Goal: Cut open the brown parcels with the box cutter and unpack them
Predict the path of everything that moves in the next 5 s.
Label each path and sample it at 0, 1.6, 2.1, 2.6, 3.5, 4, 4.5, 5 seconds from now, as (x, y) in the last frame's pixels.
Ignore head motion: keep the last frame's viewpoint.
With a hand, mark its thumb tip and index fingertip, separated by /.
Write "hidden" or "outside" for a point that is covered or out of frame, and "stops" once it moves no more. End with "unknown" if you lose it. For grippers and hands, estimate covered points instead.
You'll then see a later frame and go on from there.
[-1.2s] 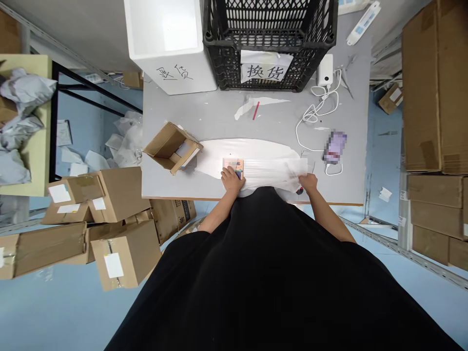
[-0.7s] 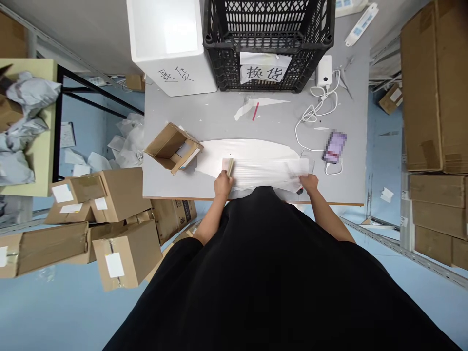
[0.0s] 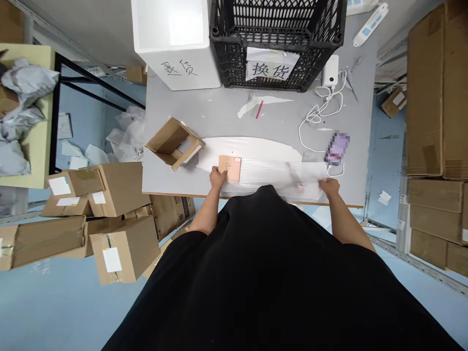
small orange product box: (230, 169) (257, 172) (258, 170) (260, 169) (258, 171) (260, 170) (261, 173) (264, 153)
left hand: (225, 172)/(220, 170) (251, 178)/(249, 177) (253, 177)/(250, 175) (259, 175)/(257, 170) (250, 178)/(249, 176) (260, 182)/(259, 178) (251, 175)/(251, 173) (259, 147)/(258, 152)
right hand: (319, 181)/(320, 185) (267, 179)/(264, 173) unknown

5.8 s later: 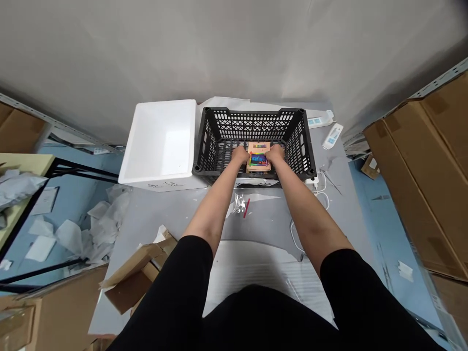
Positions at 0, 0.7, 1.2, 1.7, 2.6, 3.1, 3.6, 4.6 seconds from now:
small orange product box: (259, 157) (257, 165) (257, 166) hidden hidden hidden hidden hidden
white foam wrapping sheet: (267, 276) (267, 276) (266, 289) (269, 313) outside hidden hidden hidden
open empty cardboard box: (139, 276) (139, 276) (139, 276) (139, 276) (149, 285) hidden hidden hidden
left hand: (250, 160)/(250, 157) (250, 162)/(248, 161) (222, 291)/(211, 274) (231, 311)/(234, 308) (177, 293)/(176, 285) outside (237, 338)/(241, 321) outside
right hand: (266, 156)/(266, 153) (261, 154)/(262, 153) (292, 300)/(298, 286) (277, 312)/(272, 305) (252, 310)/(255, 297) unknown

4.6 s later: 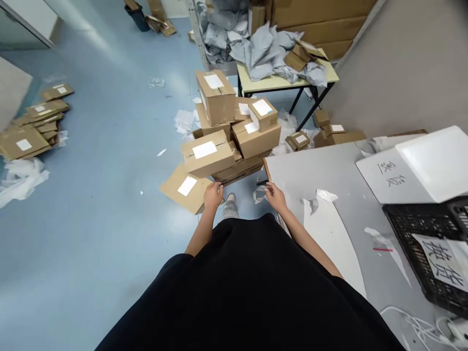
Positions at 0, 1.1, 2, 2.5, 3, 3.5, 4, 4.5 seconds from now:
long brown parcel: (208, 154) (205, 154) (286, 180) (365, 251) (371, 260) stops
left hand: (221, 187)/(222, 185) (187, 154)/(181, 154) (272, 169)/(266, 157) (356, 231)/(353, 216) (359, 235)/(355, 221) (264, 156)/(262, 156) (252, 106)/(250, 105) (257, 108)/(256, 107)
right hand: (267, 191)/(265, 185) (219, 152)/(226, 141) (303, 207)/(321, 200) (378, 288)/(399, 293) unknown

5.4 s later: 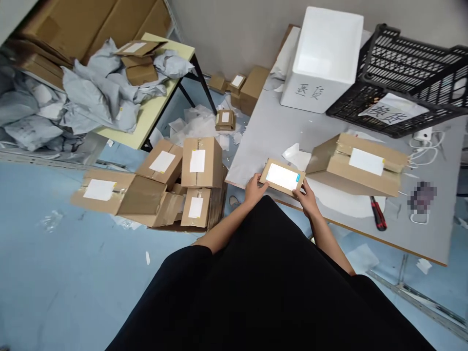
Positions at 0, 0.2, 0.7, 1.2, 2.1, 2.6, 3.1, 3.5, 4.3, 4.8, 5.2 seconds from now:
small flat parcel with blue-marked label: (282, 177) (313, 190) (327, 201) stops
boxy brown taped parcel: (107, 193) (107, 193) (107, 193) (107, 193) (107, 193) (110, 193) (101, 205) (175, 180) (272, 146) (273, 127) (269, 128)
left hand: (268, 184)/(264, 178) (300, 196)/(296, 191) (314, 203)/(310, 195) (255, 203)/(249, 198) (126, 236)/(122, 234) (104, 208)/(101, 214) (112, 225)/(101, 230) (176, 214)/(163, 207) (263, 163)/(258, 152) (264, 137)/(260, 129) (260, 138)/(257, 130)
right hand: (293, 191)/(301, 176) (327, 204)/(332, 189) (345, 206)/(346, 198) (284, 193)/(278, 182) (141, 187)/(139, 178) (114, 186)/(118, 179) (116, 200)/(113, 188) (192, 195)/(193, 178) (286, 163)/(290, 154) (284, 140)/(290, 134) (282, 141)/(289, 136)

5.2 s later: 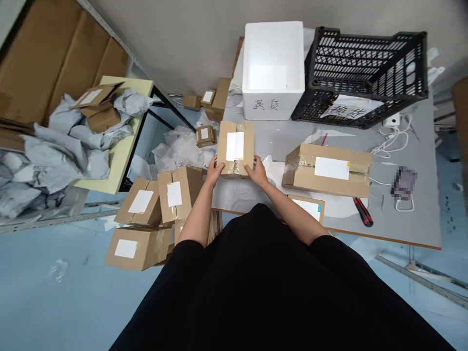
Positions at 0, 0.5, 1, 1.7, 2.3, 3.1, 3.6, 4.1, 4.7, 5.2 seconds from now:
long brown parcel: (328, 171) (328, 171) (328, 171) (328, 171) (328, 171) (324, 171) (323, 171) (335, 172) (327, 188) (329, 185)
small flat parcel with blue-marked label: (308, 210) (308, 210) (309, 210) (246, 193) stops
left hand: (224, 164)/(221, 155) (275, 171)/(272, 161) (296, 199)/(291, 197) (236, 194)/(233, 194) (300, 169)/(296, 167) (312, 158)/(301, 162) (311, 158)/(301, 161) (323, 177)/(315, 167) (301, 190)/(299, 186) unknown
right hand: (245, 164)/(253, 155) (331, 195)/(336, 185) (332, 212)/(331, 208) (261, 200)/(259, 190) (379, 197)/(374, 196) (373, 167)/(353, 173) (372, 167)/(353, 173) (394, 172)/(371, 172) (372, 193)/(360, 191) unknown

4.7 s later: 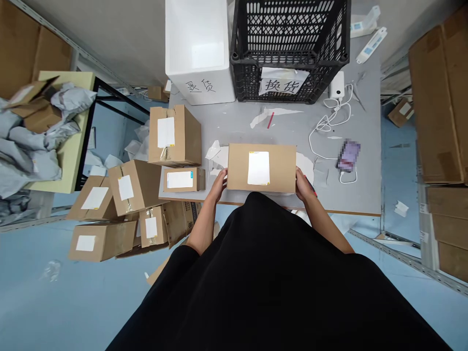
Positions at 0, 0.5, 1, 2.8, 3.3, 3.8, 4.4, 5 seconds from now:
long brown parcel: (262, 168) (262, 164) (263, 161) (262, 165) (262, 166) (261, 167) (265, 162) (249, 157)

